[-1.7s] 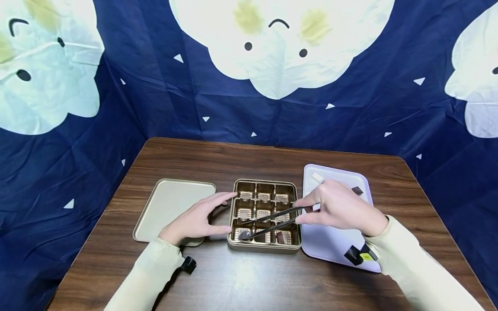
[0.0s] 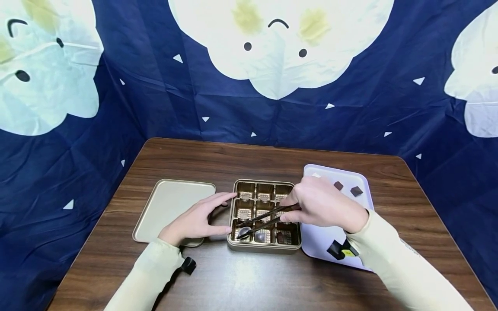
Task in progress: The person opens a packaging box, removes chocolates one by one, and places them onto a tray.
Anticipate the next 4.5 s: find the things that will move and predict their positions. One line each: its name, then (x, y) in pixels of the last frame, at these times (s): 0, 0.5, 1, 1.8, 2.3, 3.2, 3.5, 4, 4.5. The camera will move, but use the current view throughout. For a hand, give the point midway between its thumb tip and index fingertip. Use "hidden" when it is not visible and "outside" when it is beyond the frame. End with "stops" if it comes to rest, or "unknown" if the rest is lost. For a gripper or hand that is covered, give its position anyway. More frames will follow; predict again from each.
metal tongs: (274, 216) (274, 216) (274, 215) (279, 217) (283, 215) (344, 204) (365, 212) (365, 224) (365, 225)
dark oval chocolate: (244, 233) (245, 232) (244, 231) (242, 230) (243, 229) (288, 204) (310, 207) (314, 221) (311, 224)
right hand: (273, 216) (274, 214) (273, 214) (279, 214) (285, 213) (354, 208) (380, 217) (373, 229) (373, 229)

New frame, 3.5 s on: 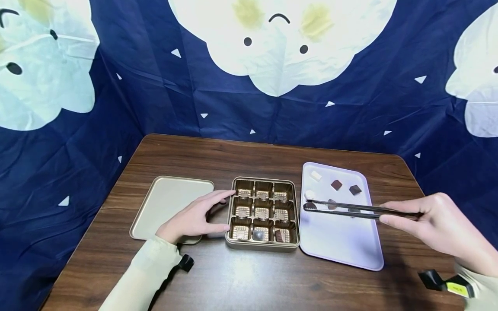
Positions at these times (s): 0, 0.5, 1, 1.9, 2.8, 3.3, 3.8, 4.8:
metal tongs: (364, 212) (364, 223) (363, 224) (347, 220) (306, 224) (300, 224) (296, 225) (296, 227)
dark oval chocolate: (310, 206) (313, 220) stops
right hand: (379, 217) (372, 228) (372, 229) (358, 224) (315, 227) (310, 229) (304, 231) (310, 234)

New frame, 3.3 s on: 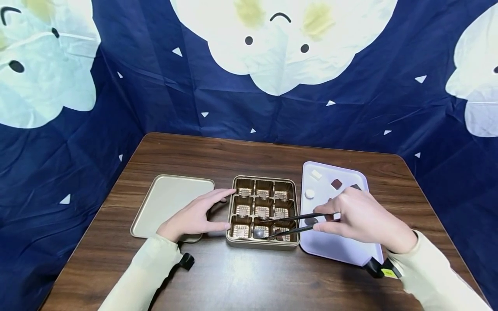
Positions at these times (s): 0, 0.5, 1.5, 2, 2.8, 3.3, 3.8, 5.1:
metal tongs: (300, 223) (297, 223) (296, 226) (296, 227) (306, 227) (307, 229) (318, 226) (390, 240)
dark square chocolate: (258, 233) (258, 233) (258, 233) (259, 232) (259, 231) (260, 230) (265, 225) (335, 219)
right hand: (310, 227) (304, 229) (310, 232) (305, 233) (311, 230) (316, 232) (326, 229) (406, 249)

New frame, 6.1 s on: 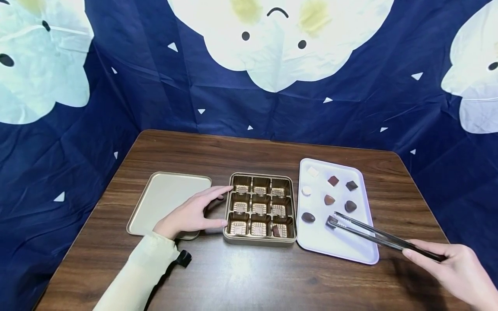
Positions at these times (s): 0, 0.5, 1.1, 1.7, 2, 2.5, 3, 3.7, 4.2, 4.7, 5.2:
metal tongs: (387, 239) (378, 233) (346, 231) (330, 228) (326, 226) (318, 224) (319, 223) (329, 225) (339, 227) (381, 227) (414, 241)
brown oval chocolate: (275, 232) (275, 232) (275, 232) (275, 232) (275, 232) (276, 230) (277, 228) (278, 226) (284, 224) (321, 214) (353, 223)
right hand: (403, 249) (393, 242) (357, 237) (338, 231) (334, 228) (324, 230) (326, 229) (336, 228) (350, 229) (396, 232) (427, 246)

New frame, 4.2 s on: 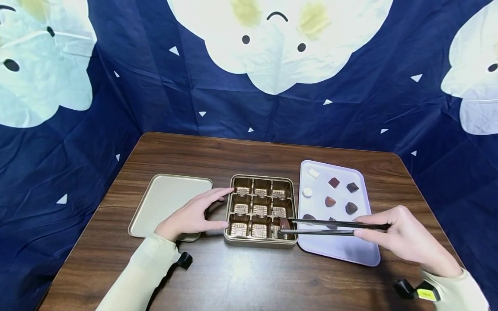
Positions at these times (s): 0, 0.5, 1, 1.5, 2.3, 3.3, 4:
metal tongs: (339, 228) (381, 229) (415, 242) (413, 245) (420, 249) (426, 222) (408, 217)
brown oval chocolate: (285, 225) (321, 215) (354, 225) (354, 229) (347, 227) stops
right hand: (351, 230) (397, 234) (428, 247) (424, 250) (433, 254) (433, 231) (419, 232)

